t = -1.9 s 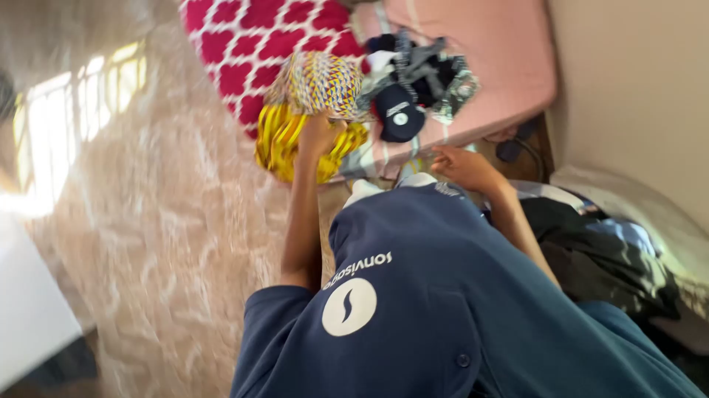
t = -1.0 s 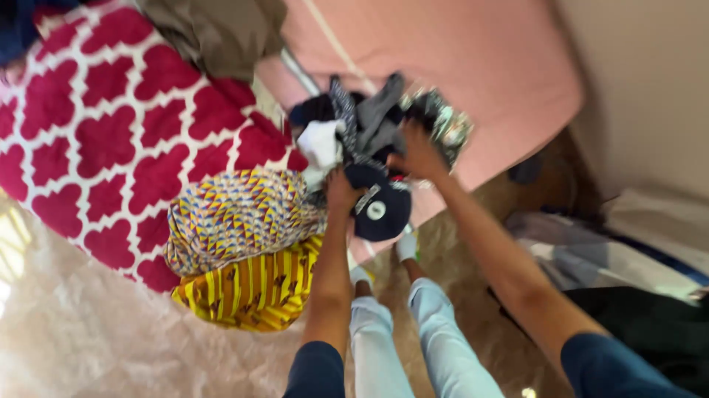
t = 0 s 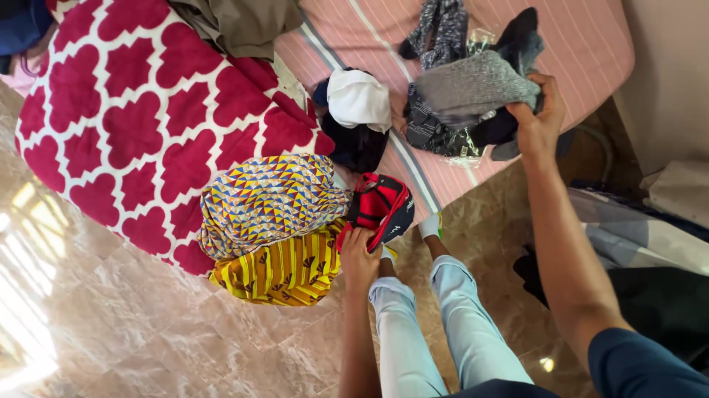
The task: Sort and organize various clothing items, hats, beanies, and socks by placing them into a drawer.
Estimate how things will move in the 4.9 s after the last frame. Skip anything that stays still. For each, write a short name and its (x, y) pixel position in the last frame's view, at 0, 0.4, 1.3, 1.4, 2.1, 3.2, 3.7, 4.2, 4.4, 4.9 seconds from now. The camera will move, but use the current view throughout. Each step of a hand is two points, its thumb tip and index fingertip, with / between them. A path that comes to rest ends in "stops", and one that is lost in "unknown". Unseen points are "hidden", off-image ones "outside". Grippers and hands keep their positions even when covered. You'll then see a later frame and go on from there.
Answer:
bunch of grey and black socks: (482, 91) (450, 95) (393, 147) stops
left hand: (379, 245)/(373, 236) (392, 251)/(386, 242) (374, 272)/(356, 257) (355, 269)/(331, 257) (418, 375)/(416, 359) outside outside outside outside outside
right hand: (512, 104)/(523, 83) (507, 106)/(496, 112) (451, 270)/(451, 241) (466, 290)/(466, 260) outside outside outside outside outside outside

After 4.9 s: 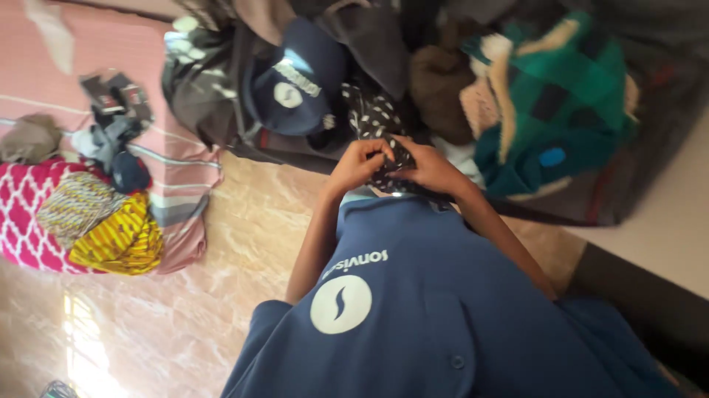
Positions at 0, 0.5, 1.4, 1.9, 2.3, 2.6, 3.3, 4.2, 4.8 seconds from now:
black polka-dot cloth: (380, 133) (345, 130) (311, 122) (311, 122) (311, 122) (311, 122) (325, 88) (329, 83) (286, 73)
navy cap with white logo: (296, 83) (303, 84) (277, 128) (260, 122) (223, 114) (223, 114) (272, 126) (276, 92) (271, 104)
bunch of dark hats: (366, 39) (366, 39) (326, 19) outside outside (504, 34) (413, 74) (505, 178) (508, 212)
dusty pink cap: (264, 15) (264, 15) outside hidden hidden hidden hidden hidden hidden
small black hat: hidden hidden hidden (330, 70) (330, 70) (252, 23) hidden hidden hidden
left hand: (384, 159)/(390, 162) (302, 59)/(265, 29) (337, 135)/(342, 113) (325, 106)/(334, 102) (326, 97)/(329, 93) (236, 54)/(240, 39) (345, 165)/(362, 154) (319, 48)/(335, 33) (345, 53)/(356, 44)
right hand: (391, 176)/(389, 136) (369, 164)/(366, 135) (319, 34)/(305, 24) outside (592, 10)/outside (588, 9)/outside (475, 74)/(517, 60) (565, 213)/(598, 216) (554, 244)/(574, 245)

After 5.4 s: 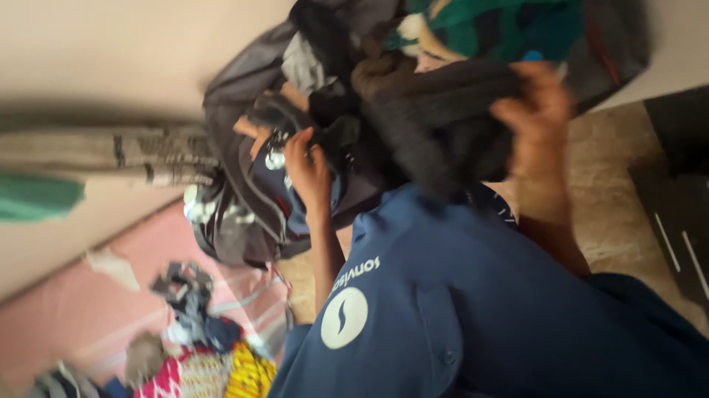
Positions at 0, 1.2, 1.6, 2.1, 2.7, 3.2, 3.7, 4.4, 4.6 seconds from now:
bunch of dark hats: (443, 124) (350, 136) (362, 132) (378, 125) stops
teal beanie with blue patch: (543, 39) (543, 39) (543, 60) (506, 90) (473, 118) (600, 119) (629, 124) (691, 39) (670, 46)
green plaid pompom beanie: (471, 28) (471, 28) (471, 28) (505, 13) (470, 49) (480, 51) (465, 67) stops
left hand: (311, 148)/(308, 133) (379, 143)/(361, 106) (378, 141)/(365, 107) (441, 128)/(446, 109) (435, 121)/(429, 98) (456, 84)/(456, 67) (528, 79)/(540, 60) (513, 100)/(521, 82) (529, 88)/(523, 66)
right hand: (501, 105)/(516, 65) (444, 131)/(436, 127) (489, 102)/(496, 88) (547, 71)/(549, 61) (479, 114)/(459, 96) (636, 118)/(611, 95) (647, 142)/(631, 125) outside/(702, 19) outside/(671, 24)

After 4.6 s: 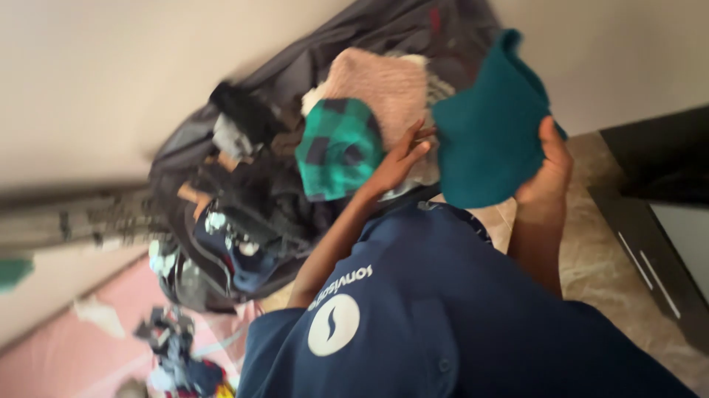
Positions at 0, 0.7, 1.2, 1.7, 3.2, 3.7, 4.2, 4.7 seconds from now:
teal beanie with blue patch: (493, 127) (291, 209) (266, 235) (264, 225) (295, 219) (331, 197) (321, 184) (316, 184)
green plaid pompom beanie: (338, 147) (338, 147) (355, 135) (418, 135) (255, 139) stops
pink knit beanie: (382, 88) (382, 88) (382, 88) (382, 88) (382, 88) (389, 111) (363, 125) (381, 141)
left hand: (425, 147)/(424, 125) (246, 231)/(250, 203) (206, 268)/(217, 239) (217, 245)/(225, 220) (237, 245)/(245, 221) (280, 201)/(304, 178) (270, 196)/(292, 174) (262, 194)/(287, 171)
right hand: (551, 119)/(513, 99) (400, 166)/(405, 133) (387, 145)/(389, 122) (431, 121)/(412, 121) (422, 127)/(418, 127) (415, 75)/(417, 71) (396, 140)/(398, 131) (432, 120)/(405, 105)

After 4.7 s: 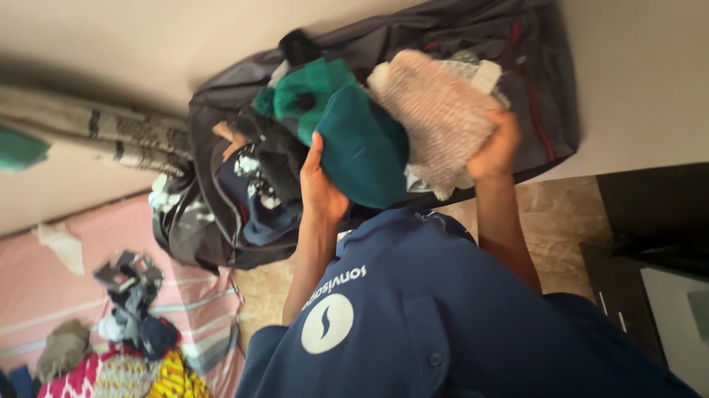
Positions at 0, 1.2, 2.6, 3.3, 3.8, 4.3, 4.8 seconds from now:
teal beanie with blue patch: (360, 146) (375, 158) (346, 142) (354, 132) (364, 124) (329, 134) (323, 139)
pink knit beanie: (438, 119) (356, 114) (294, 131) (306, 129) (315, 116) (268, 132) (258, 124)
cream knit pompom beanie: (471, 75) (471, 75) (444, 90) (504, 70) (498, 85) (433, 78) (387, 73)
light grey pompom beanie: (419, 182) (419, 182) (419, 182) (419, 182) (419, 182) (419, 182) (413, 157)
left hand: (313, 135)/(341, 123) (314, 136)/(333, 124) (319, 149)/(306, 128) (330, 138)/(322, 118) (337, 127)/(329, 107) (287, 128)/(273, 109) (275, 123)/(257, 110)
right hand: (491, 112)/(467, 93) (409, 165)/(407, 133) (410, 118)/(419, 101) (517, 69)/(528, 49) (520, 92)/(539, 62) unknown

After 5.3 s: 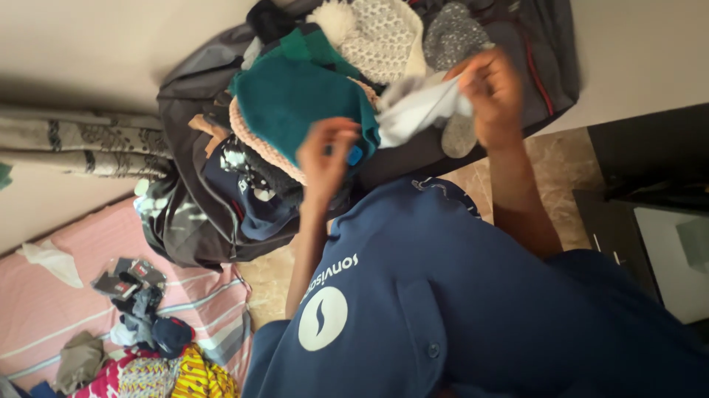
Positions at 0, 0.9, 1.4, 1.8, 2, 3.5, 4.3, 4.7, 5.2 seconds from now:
light grey pompom beanie: (421, 108) (400, 130) (410, 126) (331, 119) (308, 123) (301, 120) stops
grey sparkly knit beanie: (454, 36) (454, 36) (454, 36) (454, 36) (454, 36) (480, 61) (422, 119) (374, 132) (425, 109)
beige striped sock: (460, 133) (460, 133) (460, 133) (460, 133) (460, 133) (484, 124) (455, 162) (433, 122) (433, 122)
left hand: (343, 130)/(342, 123) (355, 113)/(374, 99) (386, 134)/(393, 109) (314, 142)/(300, 120) (278, 142)/(245, 121) (374, 134)/(365, 105) (362, 122)/(370, 112) (369, 124)/(348, 83) (377, 141)/(357, 86)
right hand: (462, 81)/(469, 72) (405, 191)/(406, 186) (445, 94)/(439, 74) (350, 62)/(349, 57) (309, 67)/(310, 52) (500, 55)/(503, 36) (491, 76)/(490, 63) (463, 122)/(472, 87) (453, 119)/(443, 98)

